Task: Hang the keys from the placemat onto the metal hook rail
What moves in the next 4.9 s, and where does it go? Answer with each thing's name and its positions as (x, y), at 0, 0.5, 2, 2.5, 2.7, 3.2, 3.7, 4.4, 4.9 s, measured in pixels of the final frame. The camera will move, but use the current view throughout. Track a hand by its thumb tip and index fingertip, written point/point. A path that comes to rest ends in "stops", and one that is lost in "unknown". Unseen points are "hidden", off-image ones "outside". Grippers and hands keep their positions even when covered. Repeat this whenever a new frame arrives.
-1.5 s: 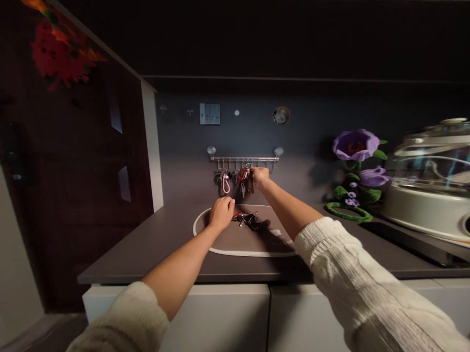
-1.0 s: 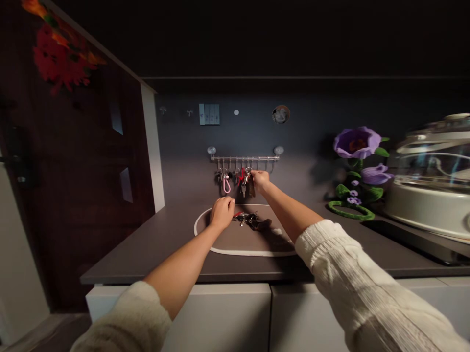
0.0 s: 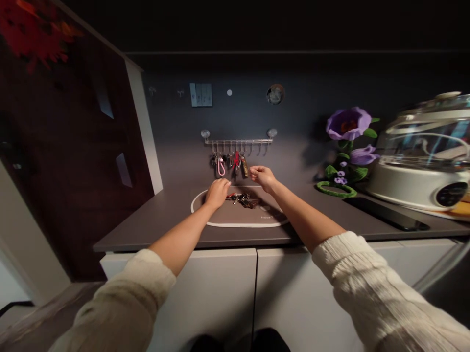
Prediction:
small silver key bunch: hidden hidden (240, 187) (238, 188) (236, 190) (239, 181) (250, 174) (250, 161) (247, 159)
left hand: (229, 183)/(230, 187) (233, 184)/(234, 187) (236, 181)/(238, 181) (236, 179)/(237, 181) (235, 177)/(236, 180) (234, 177)/(235, 179) (232, 182)/(233, 187) stops
right hand: (248, 169)/(249, 171) (248, 190)/(255, 191) (243, 179)/(244, 181) (240, 179)/(241, 181) (239, 181)/(240, 182) (242, 177)/(243, 177) (252, 167)/(254, 169) (252, 154)/(252, 153) (248, 152)/(248, 151)

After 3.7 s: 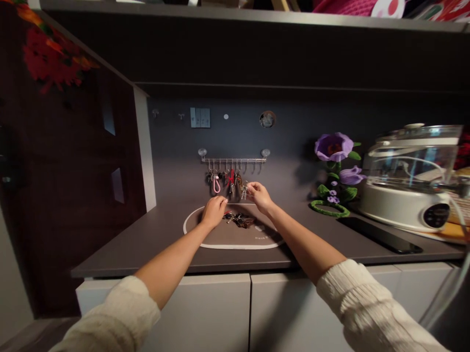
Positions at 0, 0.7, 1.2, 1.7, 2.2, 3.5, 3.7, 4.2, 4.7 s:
small silver key bunch: (244, 192) (244, 179) (241, 177) (242, 179) (242, 182) hidden hidden hidden hidden
left hand: (226, 200)/(227, 205) (226, 201)/(228, 206) (226, 201)/(227, 206) (224, 201)/(226, 205) (224, 201)/(225, 206) (232, 210)/(232, 212) (232, 210)/(233, 212) (233, 207)/(235, 209) (236, 205)/(237, 207)
right hand: (246, 185)/(248, 187) (246, 172)/(246, 171) (242, 170)/(242, 169) (243, 173)/(243, 172) (244, 177)/(245, 176) (242, 213)/(240, 214) (243, 211)/(242, 212) (241, 203)/(242, 203) (239, 201)/(239, 198)

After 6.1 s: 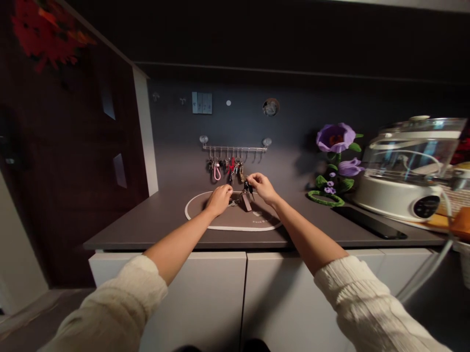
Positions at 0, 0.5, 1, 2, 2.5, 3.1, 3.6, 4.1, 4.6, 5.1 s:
black keys with strap: (248, 195) (246, 180) (250, 171) (250, 166) (249, 168) stops
left hand: (231, 190)/(234, 192) (232, 191)/(234, 193) (232, 191)/(234, 194) (231, 191)/(233, 193) (230, 190)/(232, 193) (226, 189)/(228, 191) (223, 190)/(226, 191) (225, 193)/(227, 194) (227, 195)/(229, 197) (233, 200)/(234, 198)
right hand: (247, 178)/(249, 180) (248, 166)/(250, 168) (251, 157)/(253, 161) (249, 156)/(250, 159) (248, 157)/(249, 161) (250, 163)/(252, 164) (239, 189)/(239, 189) (242, 201)/(238, 200) (241, 198)/(240, 199) (237, 192)/(239, 193)

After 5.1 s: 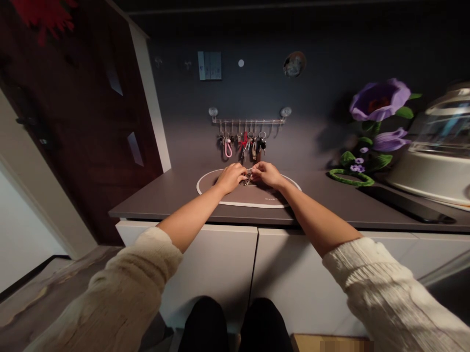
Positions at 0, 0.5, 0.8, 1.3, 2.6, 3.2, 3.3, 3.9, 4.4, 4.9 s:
metal key bunch on ring: (248, 178) (248, 175) (248, 176) (244, 175) (259, 161) (278, 142) (276, 141) (273, 145) stops
left hand: (246, 178)/(247, 176) (245, 176)/(245, 175) (244, 173)/(245, 174) (241, 166)/(242, 168) (241, 169)/(242, 173) (243, 171)/(243, 175) (242, 171)/(243, 175) (241, 170)/(242, 173) (239, 169)/(241, 173) (236, 166)/(238, 169)
right hand: (250, 170)/(253, 171) (249, 168)/(252, 170) (249, 168)/(252, 169) (247, 171)/(246, 168) (262, 148)/(265, 151) (280, 133)/(281, 133) (279, 132)/(280, 132) (276, 135)/(275, 136) (275, 138)/(274, 139) (274, 141)/(275, 137)

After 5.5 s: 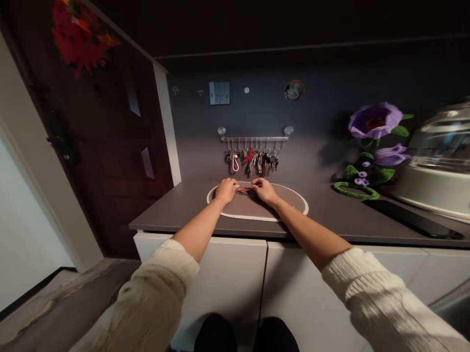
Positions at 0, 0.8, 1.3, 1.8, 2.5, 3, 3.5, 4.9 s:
key with red tag: (244, 190) (243, 191) (243, 186) (244, 188) (251, 186) (272, 174) (286, 160) (285, 159)
left hand: (237, 185)/(238, 187) (238, 188)/(239, 190) (238, 181)/(240, 183) (240, 179)/(242, 181) (244, 182)/(244, 185) (250, 189)/(248, 192) stops
right hand: (253, 185)/(252, 184) (248, 190)/(247, 191) (245, 186)/(245, 185) (245, 184)/(247, 185) (252, 178)/(254, 180) (273, 169)/(274, 171) (286, 151)/(288, 155) (284, 151)/(287, 155)

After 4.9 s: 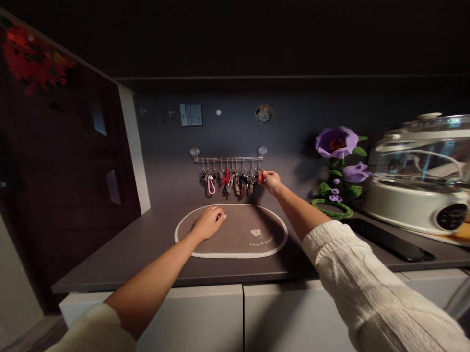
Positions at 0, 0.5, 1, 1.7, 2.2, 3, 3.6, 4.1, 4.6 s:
keys with pink loop: (211, 185) (211, 185) (211, 185) (211, 185) (211, 185) (222, 177) (223, 186) (223, 194) hidden
keys with red charm: (226, 178) (226, 178) (226, 178) (226, 178) (226, 178) (230, 175) (230, 186) (230, 198) (215, 220)
key with red tag: (261, 178) (258, 178) (258, 178) (258, 178) (259, 176) hidden hidden hidden (241, 212)
left hand: (224, 215)/(224, 219) (225, 211)/(218, 188) (219, 238)/(202, 198) (212, 211)/(195, 195) (217, 179)/(207, 174) (216, 169)/(220, 168) unknown
right hand: (260, 170)/(263, 174) (256, 188)/(261, 179) (240, 229)/(258, 193) (249, 205)/(255, 192) (247, 176)/(261, 171) (243, 169)/(257, 169) (247, 155)/(259, 155) (242, 184)/(250, 181) (241, 212)/(239, 210)

